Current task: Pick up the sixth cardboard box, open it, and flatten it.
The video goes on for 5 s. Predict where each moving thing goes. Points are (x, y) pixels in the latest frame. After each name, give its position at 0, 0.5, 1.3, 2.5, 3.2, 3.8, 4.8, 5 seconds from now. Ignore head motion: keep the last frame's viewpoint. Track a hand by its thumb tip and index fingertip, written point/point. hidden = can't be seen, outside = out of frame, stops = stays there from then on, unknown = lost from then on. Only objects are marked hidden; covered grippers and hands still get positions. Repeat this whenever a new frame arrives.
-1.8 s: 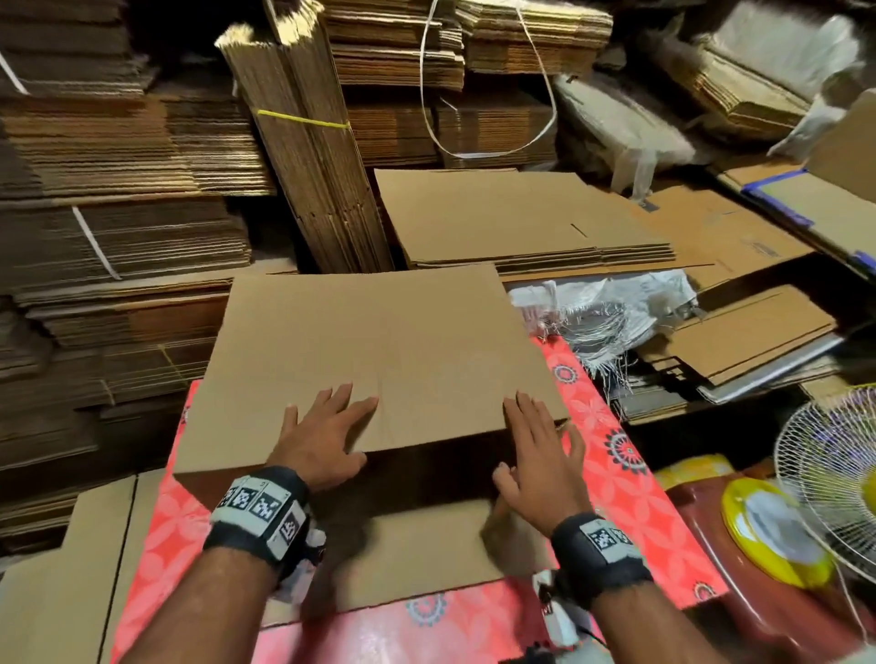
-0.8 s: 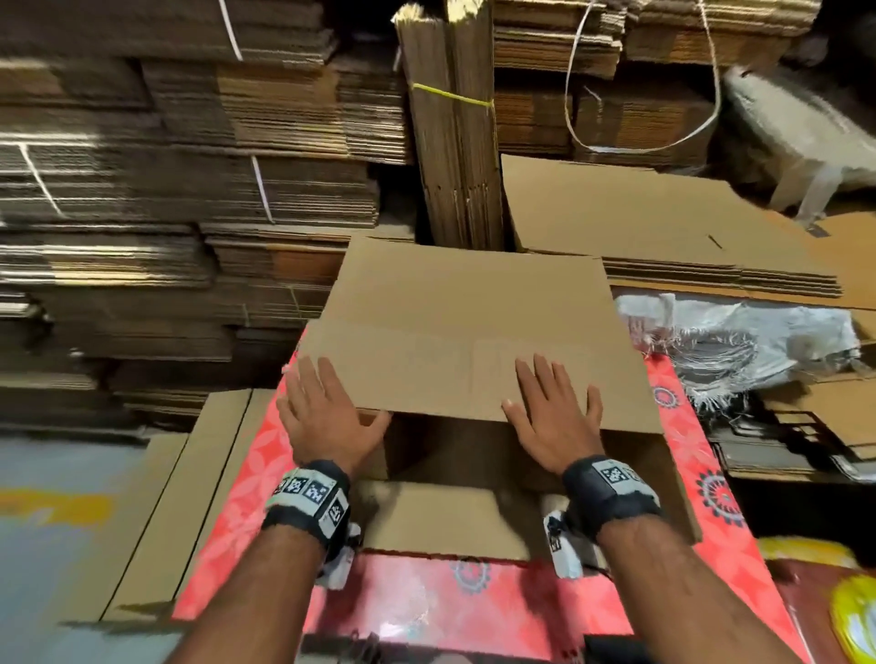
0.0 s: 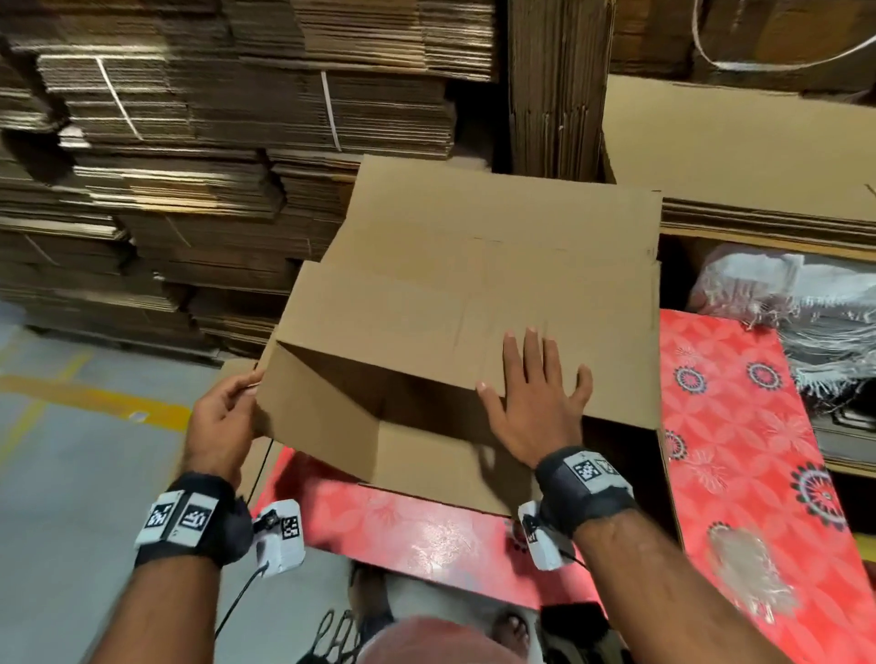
plain brown cardboard box: (472, 326) (419, 341) (431, 363) (444, 376) (464, 367) (447, 432) (426, 412) (429, 414)
left hand: (251, 397)/(266, 375) (217, 434)/(231, 413) (346, 418)/(332, 365) (457, 414)/(455, 371) (525, 383)/(493, 310) (495, 440)/(490, 389) (387, 555)/(398, 494) (385, 567)/(397, 506)
right hand: (484, 380)/(510, 332) (423, 377)/(462, 320) (465, 369)/(486, 323) (543, 274)/(552, 276) (501, 318)/(502, 300) (516, 409)/(516, 376) (512, 525)/(553, 532) (526, 555)/(532, 547)

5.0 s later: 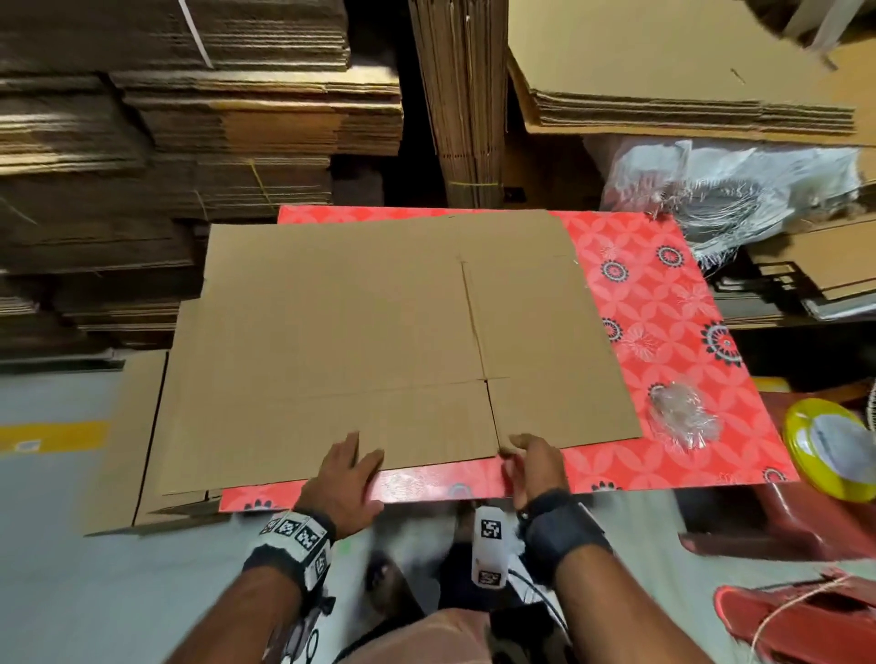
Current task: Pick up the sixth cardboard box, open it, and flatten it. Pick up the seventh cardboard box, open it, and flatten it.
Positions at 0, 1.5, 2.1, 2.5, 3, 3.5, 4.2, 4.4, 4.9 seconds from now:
plain brown cardboard box: (390, 349) (391, 290) (482, 141) outside outside (713, 30) (674, 47) stops
left hand: (381, 503)/(377, 446) (207, 384)/(232, 406) (406, 121)/(394, 121) outside outside (683, 42)/(670, 55) (653, 111)/(639, 110) (692, 132)/(671, 107) (626, 307)/(590, 272)
right hand: (510, 451)/(512, 445) (516, 356)/(518, 330) (835, 145)/(792, 159) outside outside (819, 69)/(815, 78) (758, 93)/(758, 114) (740, 124)/(747, 104) (652, 285)/(623, 247)

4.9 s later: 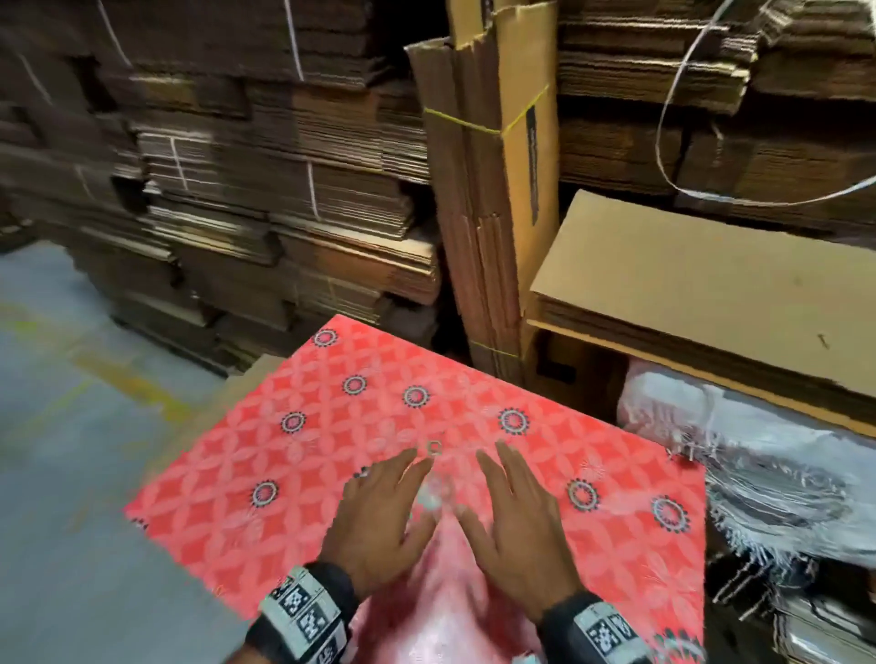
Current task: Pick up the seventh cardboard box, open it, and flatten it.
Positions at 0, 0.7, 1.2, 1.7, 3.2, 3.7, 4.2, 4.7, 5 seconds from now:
taped brown cardboard box: (233, 394) (233, 394) (233, 394) (223, 423) (172, 368) (345, 488) (408, 471) (399, 460) (417, 474)
left hand: (433, 519)/(431, 467) outside (37, 446)/(48, 432) (138, 473)/(147, 454) (10, 395)/(6, 357) (189, 541)/(192, 491) (267, 527)/(266, 486) (249, 508)/(254, 471) (252, 560)/(269, 538)
right hand: (459, 509)/(476, 458) outside/(3, 508) (73, 447)/(97, 412) (186, 491)/(224, 500) (76, 437)/(103, 432) (275, 624)/(333, 608) (372, 600)/(440, 582) (327, 597)/(410, 566) (223, 584)/(280, 504)

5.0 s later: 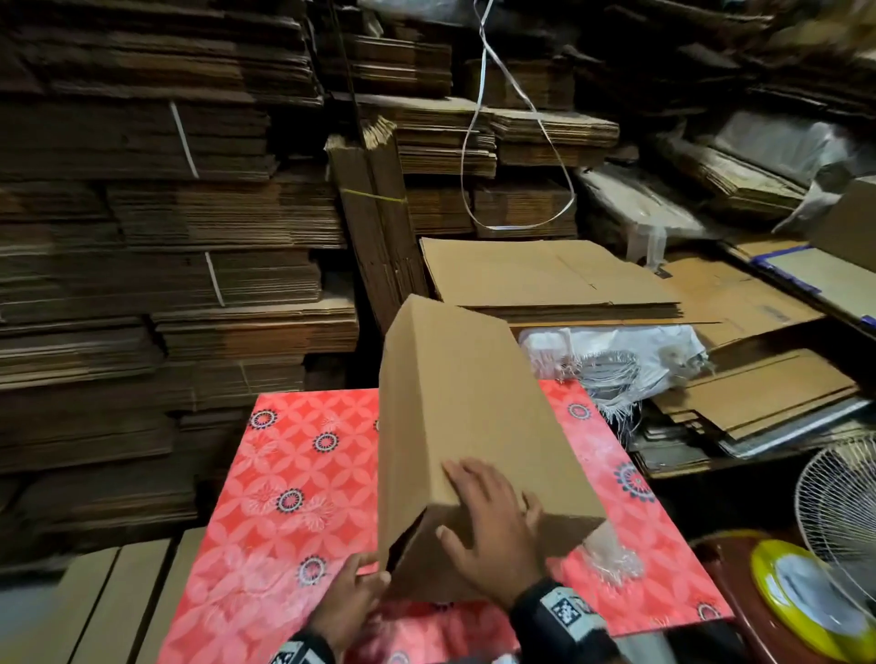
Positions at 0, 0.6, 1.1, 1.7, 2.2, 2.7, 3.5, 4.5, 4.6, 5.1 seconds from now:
taped brown cardboard box: (472, 438) (458, 445) (464, 444) (475, 418) (452, 419) (452, 416) (452, 411) (453, 422) stops
strip of clear packing tape: hidden hidden hidden (478, 365) (454, 391) (454, 394) (456, 387) (461, 398) (465, 398) (465, 403)
left hand: (388, 580)/(386, 560) (420, 563)/(397, 528) (443, 529)/(415, 521) (471, 580)/(450, 579) (406, 546)/(412, 549) (451, 504)/(436, 459) (445, 506)/(413, 436) (436, 509)/(422, 447) stops
right hand: (437, 548)/(439, 473) (453, 523)/(464, 445) (523, 547)/(530, 503) (510, 494)/(486, 429) (489, 540)/(456, 469) (478, 509)/(473, 454) (458, 500)/(441, 468) (476, 470)/(476, 473) (479, 472)/(477, 474) (484, 461)/(487, 465)

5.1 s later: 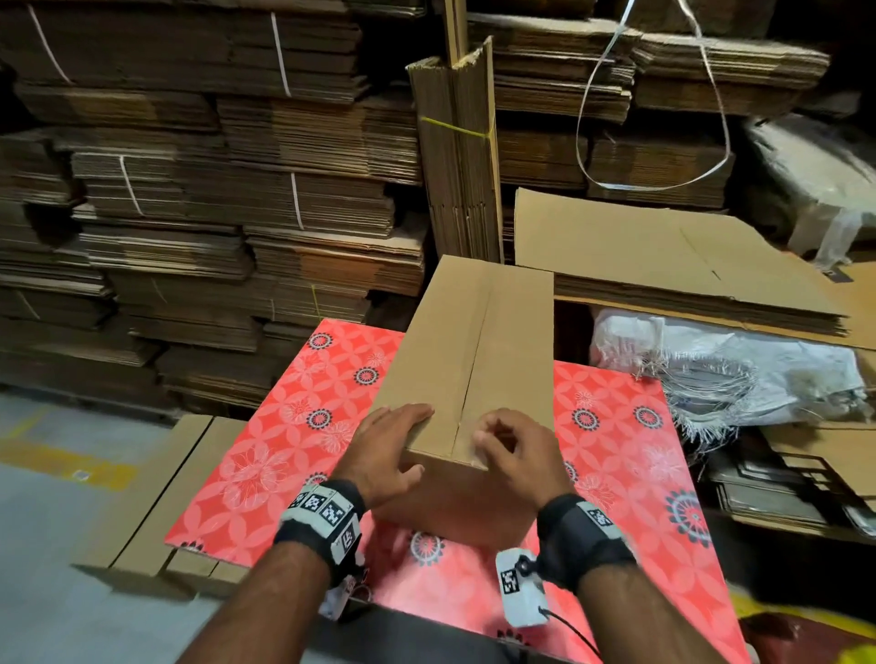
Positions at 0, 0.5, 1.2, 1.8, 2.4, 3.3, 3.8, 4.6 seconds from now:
taped brown cardboard box: (472, 386) (461, 385) (377, 377) (370, 383) (381, 400) (388, 394) (405, 391) (381, 382)
strip of clear packing tape: (475, 370) (477, 390) (415, 369) (415, 349) (452, 363) (467, 372) (468, 365) (464, 359)
left hand: (423, 467)/(429, 407) (460, 501)/(464, 462) (372, 427)/(352, 423) (311, 486)/(332, 440) (324, 438)/(316, 414) (312, 417)/(301, 405) (369, 400)/(362, 367) (343, 377)/(344, 348)
right hand: (478, 436)/(481, 442) (477, 421)/(488, 418) (465, 382)/(472, 387) (409, 383)/(404, 377) (368, 365)/(395, 369) (418, 371)/(412, 367) (375, 362)/(409, 364) (474, 362)/(470, 370)

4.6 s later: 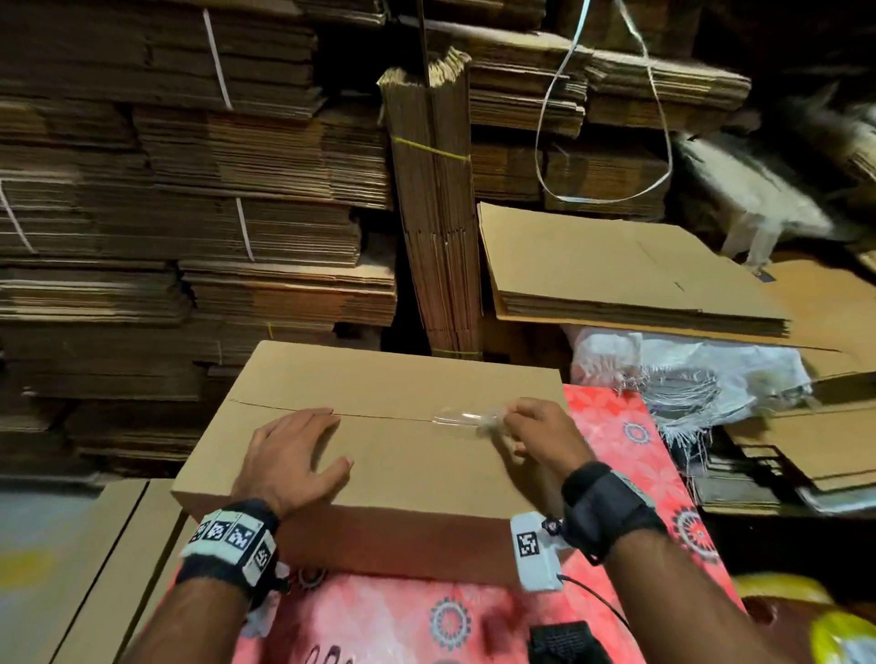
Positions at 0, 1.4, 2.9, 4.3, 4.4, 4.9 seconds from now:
taped brown cardboard box: (390, 455) (371, 451) (414, 452) (431, 442) (434, 441) (452, 443)
strip of clear packing tape: (486, 419) (502, 424) (562, 429) (621, 476) (613, 474) (705, 549)
left hand: (349, 458)/(338, 415) (429, 471)/(399, 395) (529, 489)/(504, 432) (603, 494)/(559, 428) (603, 494)/(560, 428) (609, 486)/(562, 427)
right hand: (497, 422)/(494, 431) (437, 410)/(453, 402) (564, 427)/(554, 421) (633, 483)/(626, 472) (624, 483)/(621, 463) (712, 562)/(701, 547)

